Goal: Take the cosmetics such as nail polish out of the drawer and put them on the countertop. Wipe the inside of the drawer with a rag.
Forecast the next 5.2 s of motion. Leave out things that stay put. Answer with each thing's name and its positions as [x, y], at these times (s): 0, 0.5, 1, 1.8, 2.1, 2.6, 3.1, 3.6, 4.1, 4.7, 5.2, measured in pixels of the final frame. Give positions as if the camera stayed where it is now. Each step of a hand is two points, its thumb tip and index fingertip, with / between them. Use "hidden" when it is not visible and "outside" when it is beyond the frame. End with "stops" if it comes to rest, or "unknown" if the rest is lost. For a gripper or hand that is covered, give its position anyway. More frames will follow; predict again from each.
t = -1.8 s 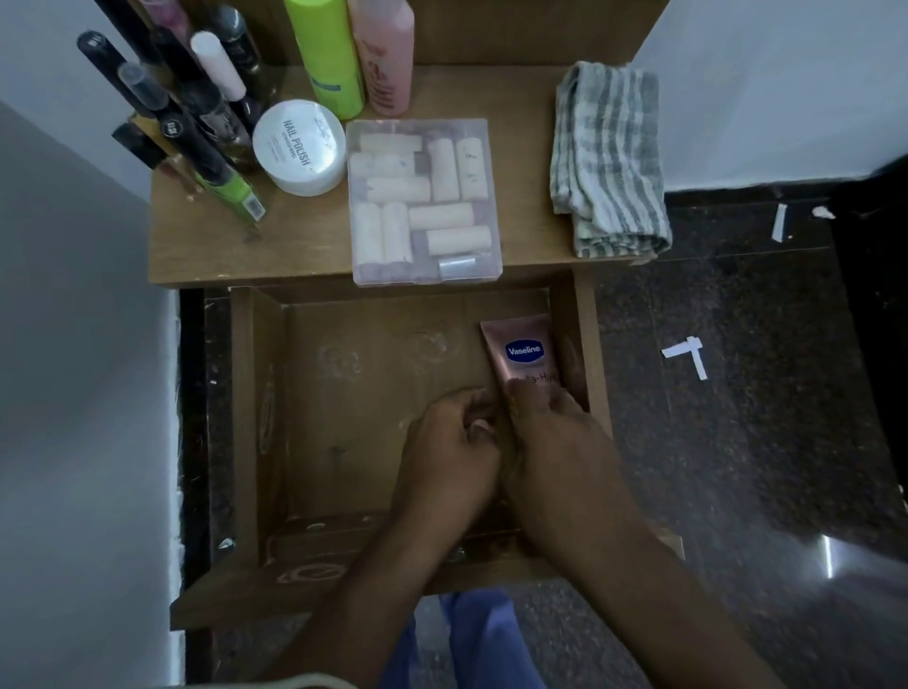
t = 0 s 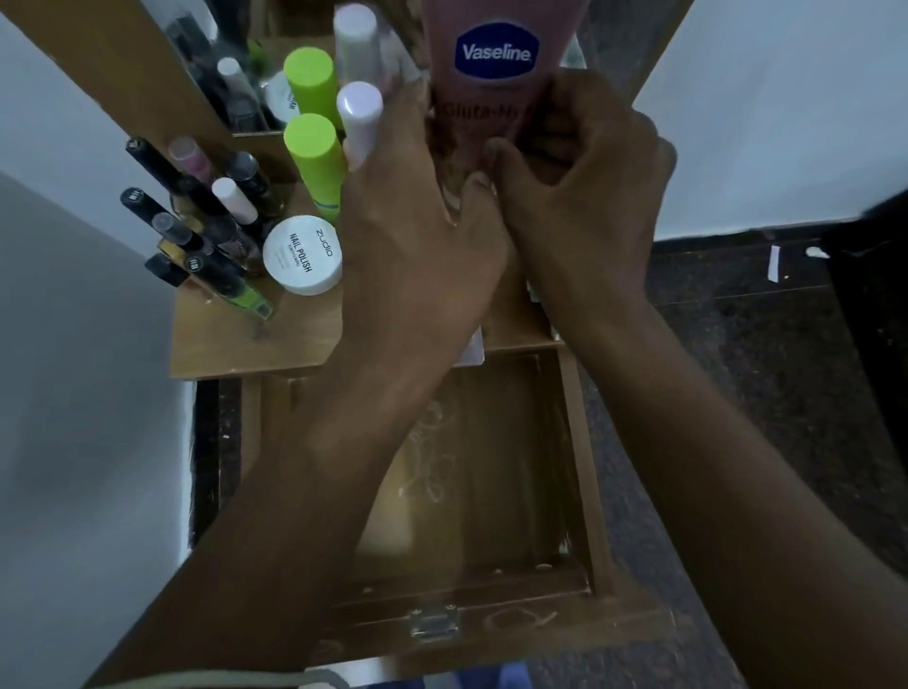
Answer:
pink Vaseline tube: [492, 85] [487, 100] [475, 162] [475, 162] [475, 162] hidden hidden hidden hidden hidden hidden
striped rag: [576, 238] [576, 238] [576, 238] [552, 391] [498, 440] [403, 415] [391, 405] [483, 424] [385, 369] [454, 360] [335, 406]
left hand: [471, 164]/[452, 85] [475, 181]/[453, 151] [508, 392]/[523, 354] [492, 518]/[489, 449] [474, 575]/[471, 499] [452, 643]/[444, 589] [434, 685]/[437, 565] outside/[432, 579] [432, 680]/[434, 572] [428, 687]/[431, 577] [410, 686]/[420, 593]

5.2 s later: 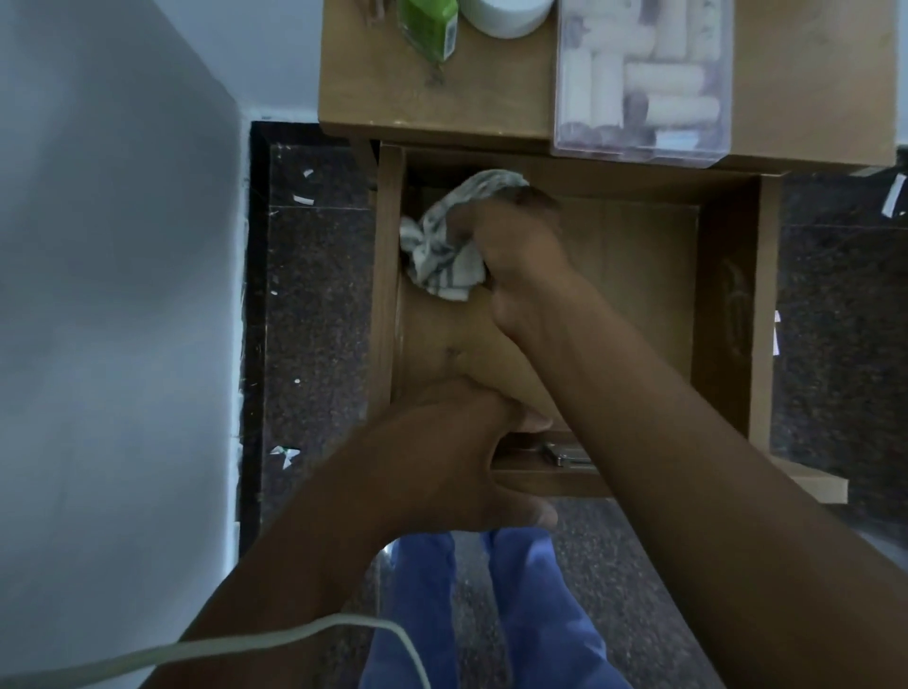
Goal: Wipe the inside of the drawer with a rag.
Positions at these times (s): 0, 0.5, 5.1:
striped rag: [450, 239] [432, 326] [648, 449]
left hand: [564, 511]/[558, 433] [550, 462]/[519, 438] [658, 500]/[622, 420]
right hand: [442, 234]/[451, 214] [444, 361]/[420, 331] [685, 446]/[648, 444]

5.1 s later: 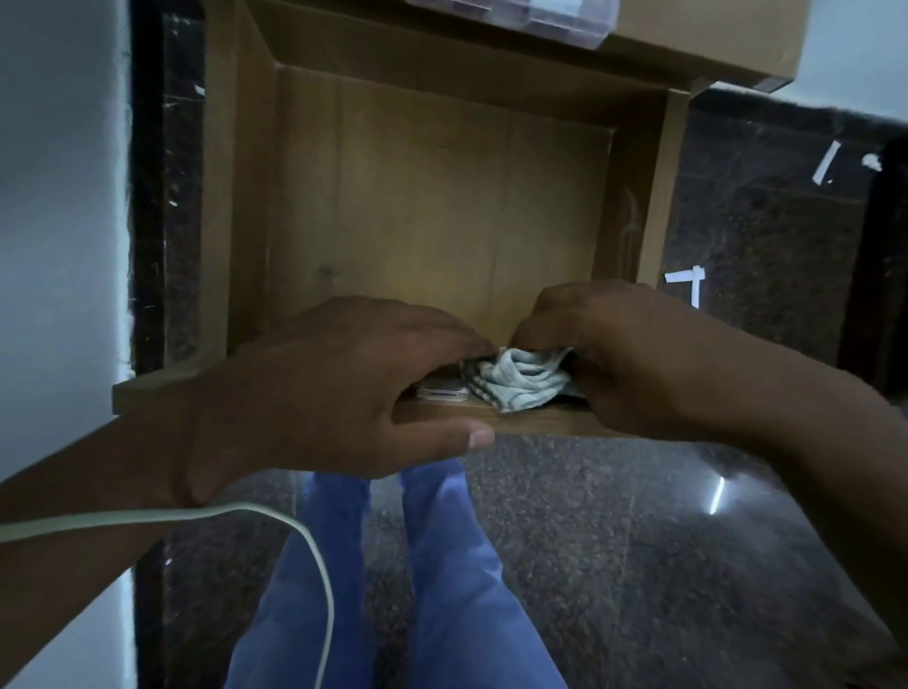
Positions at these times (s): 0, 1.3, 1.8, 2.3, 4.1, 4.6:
striped rag: [518, 378] hidden hidden [525, 220] [378, 285] [490, 174]
left hand: [498, 424]/[494, 347] [516, 439]/[484, 336] unknown

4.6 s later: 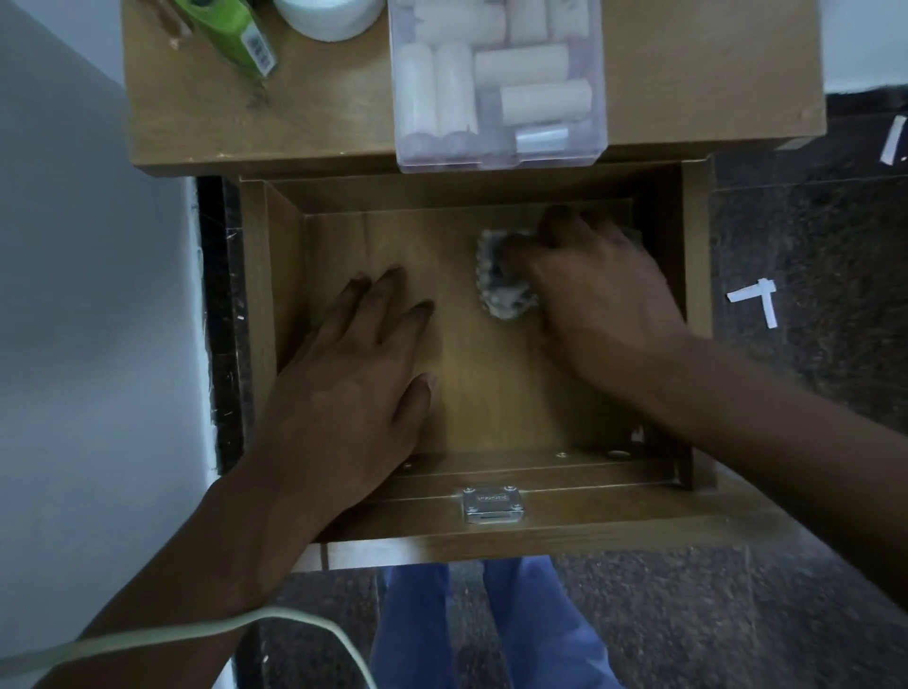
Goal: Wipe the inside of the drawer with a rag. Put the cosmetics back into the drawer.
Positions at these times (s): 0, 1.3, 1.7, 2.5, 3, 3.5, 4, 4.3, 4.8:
striped rag: [511, 271] [907, 9] outside outside stops
clear plastic box of white tubes: [498, 74] [498, 74] [498, 74] [498, 74] [488, 56] [491, 62] [448, 278] [395, 366] [381, 371]
left hand: [431, 376]/[427, 300] [564, 312]/[562, 224] [714, 247]/[718, 153] [489, 486]/[490, 427] [435, 81]/outside [474, 96]/outside [362, 371]/[283, 247] [359, 425]/[286, 332] [434, 408]/[375, 352]
right hand: [538, 304]/[506, 252] outside outside [586, 454]/[565, 416] [608, 56]/[616, 61] [568, 93]/[571, 67] [526, 349]/[564, 266] [453, 409]/[472, 316] [433, 396]/[441, 347]

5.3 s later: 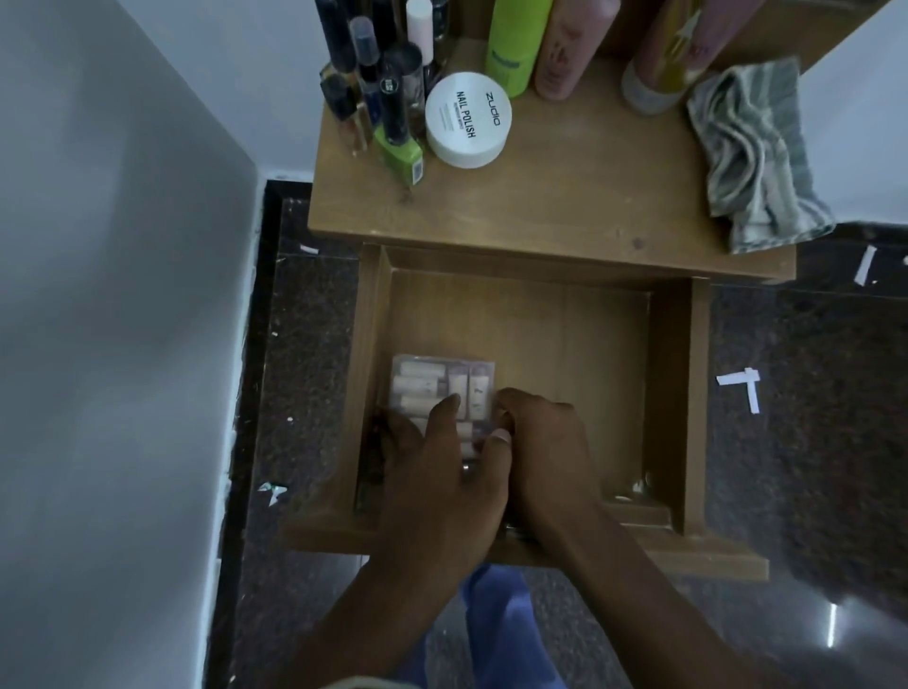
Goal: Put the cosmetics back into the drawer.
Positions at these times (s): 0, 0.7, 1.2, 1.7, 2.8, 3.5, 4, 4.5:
round white nail polish remover jar: [468, 118] [468, 118] [509, 173] [551, 228] [550, 447] stops
left hand: [504, 427]/[458, 382] [547, 174]/[488, 112] [575, 131]/[516, 96] [557, 266]/[516, 208] [555, 390]/[530, 416] unknown
right hand: [488, 422]/[486, 436] [515, 167]/[536, 135] unknown

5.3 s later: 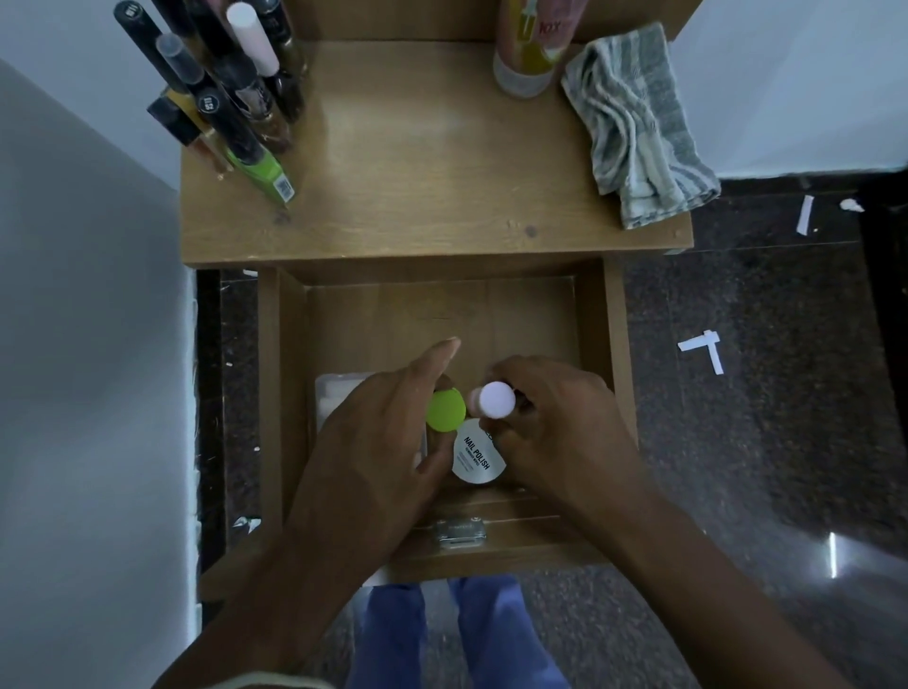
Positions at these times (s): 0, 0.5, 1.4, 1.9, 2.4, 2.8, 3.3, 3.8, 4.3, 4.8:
pink Vaseline tube: [536, 38] [536, 38] outside [667, 81] [602, 341] [574, 338] [556, 358] [560, 371] [552, 458] [552, 458]
left hand: [453, 439]/[448, 343] [463, 449]/[431, 338] [512, 70]/outside [566, 245]/[556, 109] [565, 375]/[544, 330] [540, 359]/[539, 356] [541, 364]/[524, 397] [544, 344]/[531, 387] [248, 179]/[274, 184] [172, 111]/[135, 73]
right hand: [494, 422]/[487, 396] [551, 390]/[531, 330] [570, 1]/outside [626, 217]/[673, 158] [591, 389]/[603, 360] [557, 375]/[622, 284] [545, 401]/[575, 313] [553, 418]/[556, 362] [356, 180]/[362, 146] [240, 173]/[254, 175]

